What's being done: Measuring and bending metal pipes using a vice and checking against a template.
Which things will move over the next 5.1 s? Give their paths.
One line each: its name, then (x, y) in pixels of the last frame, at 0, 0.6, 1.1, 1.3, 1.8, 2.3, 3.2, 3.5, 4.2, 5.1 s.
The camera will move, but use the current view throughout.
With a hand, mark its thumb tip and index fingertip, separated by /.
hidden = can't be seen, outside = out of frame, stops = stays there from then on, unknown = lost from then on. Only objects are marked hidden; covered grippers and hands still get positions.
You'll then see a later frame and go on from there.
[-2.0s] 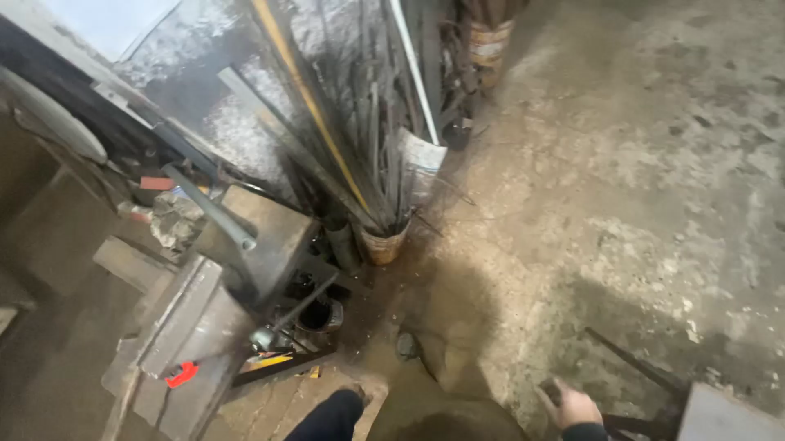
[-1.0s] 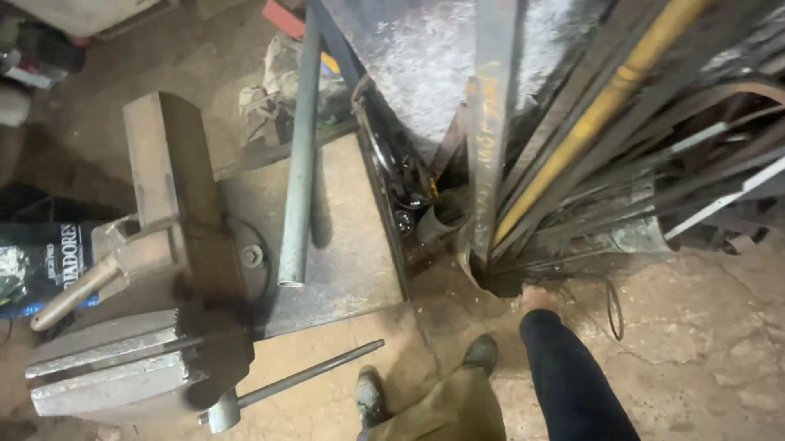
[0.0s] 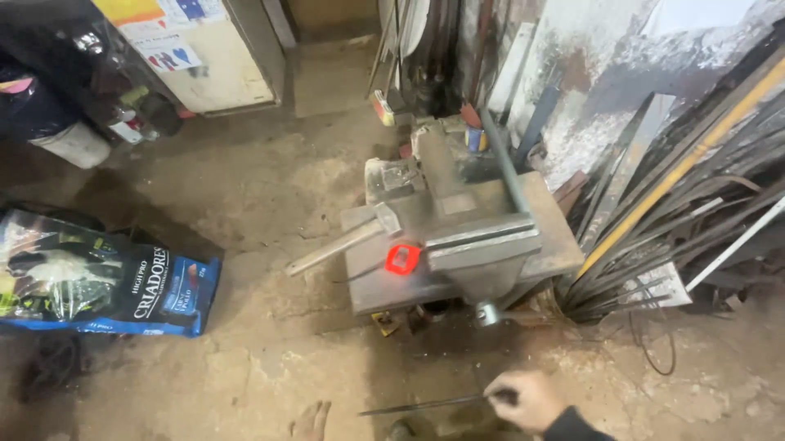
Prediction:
thin steel rod: (448, 402) (461, 270) (484, 248) (477, 230) (447, 228) (446, 229) (437, 231) (438, 229) (437, 228) (422, 235)
metal vice handle: (487, 315) (487, 315) (487, 315) (487, 315) (487, 315) (518, 308) (404, 317) (435, 300) (435, 331) (432, 329)
right hand: (494, 404)/(488, 392) (456, 292)/(454, 264) (511, 228)/(509, 239) (504, 227)/(499, 237) (530, 305)/(539, 307) (541, 313)/(552, 304) (404, 338)/(396, 329) (437, 313)/(429, 311) (415, 350)/(422, 333) (393, 369)/(406, 360)

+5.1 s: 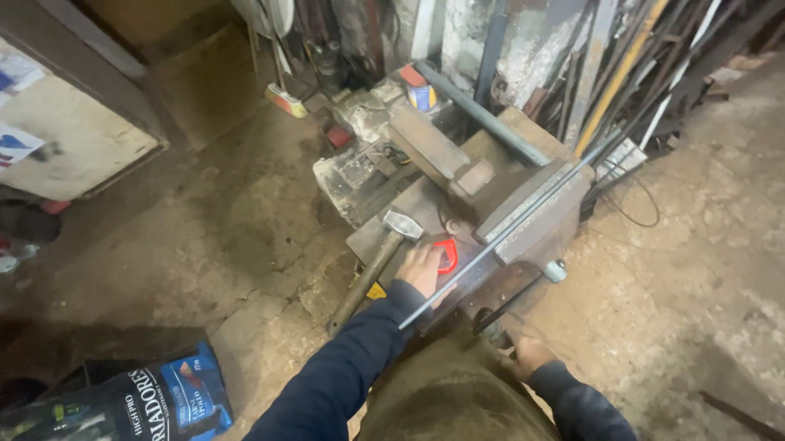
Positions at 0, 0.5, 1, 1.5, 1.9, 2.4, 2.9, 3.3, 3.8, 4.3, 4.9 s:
thin steel rod: (505, 236) (505, 236) (505, 236) (505, 236) (505, 236) (505, 236) (538, 206) (540, 210) (533, 207) (535, 209) (517, 221)
red tape measure: (445, 256) (446, 311) (381, 408) (360, 381) (358, 382) (436, 301) (434, 295) (433, 290) (431, 283) (431, 283) (441, 289)
metal vice handle: (512, 301) (520, 297) (528, 295) (528, 295) (528, 295) (518, 300) (510, 303) (543, 283) (586, 239) (507, 303) (513, 299)
left hand: (452, 286)/(437, 247) (456, 328)/(435, 280) (395, 427)/(394, 389) (370, 394)/(369, 370) (367, 386)/(368, 365) (444, 313)/(419, 277) (502, 266)/(485, 252) (497, 255)/(486, 256) (490, 254)/(479, 257) (494, 253)/(483, 257) (452, 313)/(430, 270)
right hand: (499, 357)/(503, 342) (486, 332)/(484, 317) (470, 331)/(468, 319) (473, 279)/(471, 284) (477, 278)/(475, 280) (476, 346)/(482, 347) (493, 333)/(499, 320) (531, 278)/(530, 276) (606, 220)/(611, 196) (511, 331)/(498, 317) (519, 339)/(515, 324)

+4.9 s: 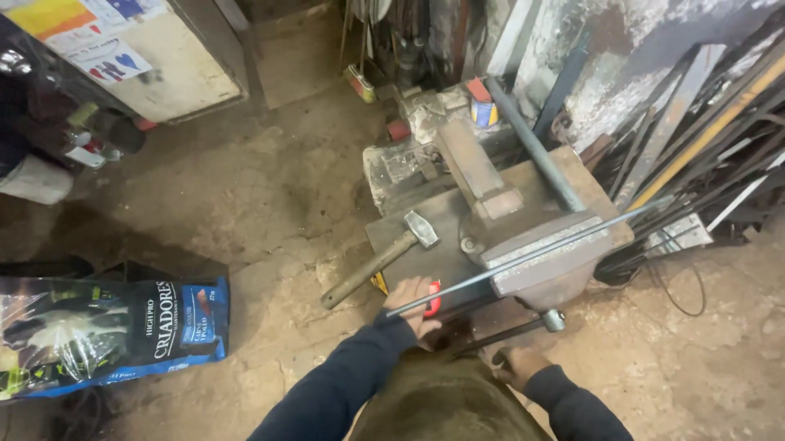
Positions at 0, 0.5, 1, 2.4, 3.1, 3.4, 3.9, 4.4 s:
thin steel rod: (530, 256) (530, 256) (530, 256) (530, 256) (545, 254) stops
red tape measure: (430, 299) (418, 373) (324, 360) (414, 315) (422, 293) stops
metal vice handle: (503, 334) (510, 330) (510, 330) (506, 335) (516, 334) (569, 310) (595, 298) (549, 329)
left hand: (436, 326)/(428, 279) (420, 392)/(427, 337) (328, 373)/(341, 346) (416, 330)/(411, 286) (482, 285)/(477, 282) stops
right hand: (496, 375)/(498, 360) (439, 370)/(441, 360) (459, 322)/(456, 308) (461, 369)/(467, 365) (487, 336)/(486, 336) (579, 297)/(580, 292) (595, 283)/(624, 269) (534, 334)/(546, 318)

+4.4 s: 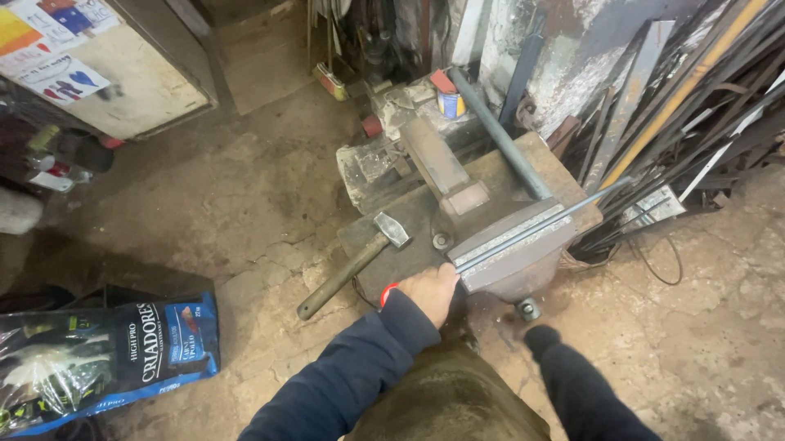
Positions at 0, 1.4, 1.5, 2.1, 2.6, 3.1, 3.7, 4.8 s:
thin steel rod: (510, 243) (490, 250) stops
red tape measure: (389, 294) (378, 383) (364, 387) (307, 354) (312, 354) (315, 355) (422, 269) (415, 270)
metal vice handle: (529, 314) (482, 326) (482, 326) (482, 326) (482, 326) (488, 326) (491, 323) (478, 333)
left hand: (449, 282)/(444, 278) (378, 406)/(385, 345) (360, 410)/(374, 357) (312, 371)/(320, 351) (309, 365)/(318, 345) (320, 371)/(322, 342) (415, 283)/(420, 251) (354, 364)/(346, 358)
right hand: (515, 320)/(526, 303) (407, 377)/(414, 367) (408, 372)/(415, 360) (430, 313)/(428, 315) (437, 317)/(437, 320) (439, 346)/(437, 331) (428, 355)/(434, 359) (556, 227)/(565, 228)

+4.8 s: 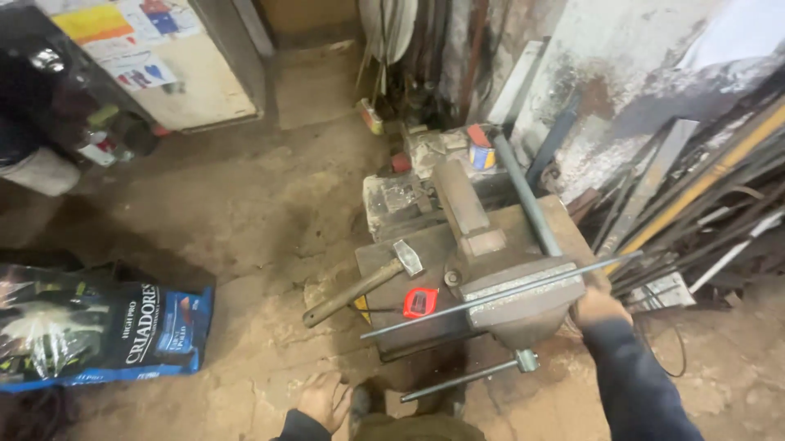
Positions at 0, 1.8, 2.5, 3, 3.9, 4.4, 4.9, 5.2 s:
grey galvanized pipe: (530, 208) (274, 392) (322, 370) (346, 394) outside outside outside outside
left hand: (349, 389)/(342, 380) (176, 435)/(177, 431) (213, 439)/(201, 424) outside outside outside outside outside
right hand: (569, 294)/(577, 297) (257, 413)/(258, 410) (270, 409)/(271, 395) outside outside outside outside outside

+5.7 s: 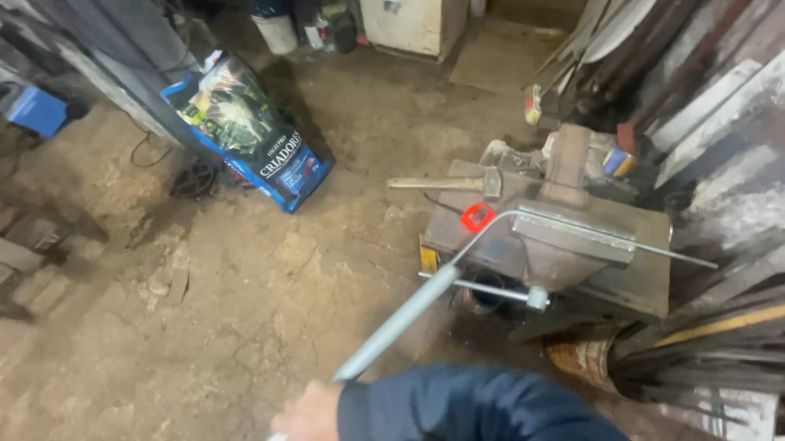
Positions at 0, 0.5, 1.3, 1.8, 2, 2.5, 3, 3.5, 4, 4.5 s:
thin steel rod: (546, 217) (546, 217) (546, 217) (546, 217) (546, 217) (546, 217) (556, 211) (568, 212) (662, 258) outside
grey galvanized pipe: (365, 355) (455, 392) (621, 267) (643, 216) (644, 203) (650, 194) (650, 194) (650, 194) (650, 194) hidden
metal vice handle: (481, 287) (481, 287) (481, 287) (481, 287) (481, 287) (481, 287) (503, 294) (563, 313) (563, 313) hidden
right hand: (299, 427)/(301, 421) (411, 408)/(400, 392) (592, 368)/(625, 341) (619, 282)/(644, 270) (636, 265)/(659, 260) (467, 300)/(476, 292) (459, 283)/(462, 279) outside outside outside

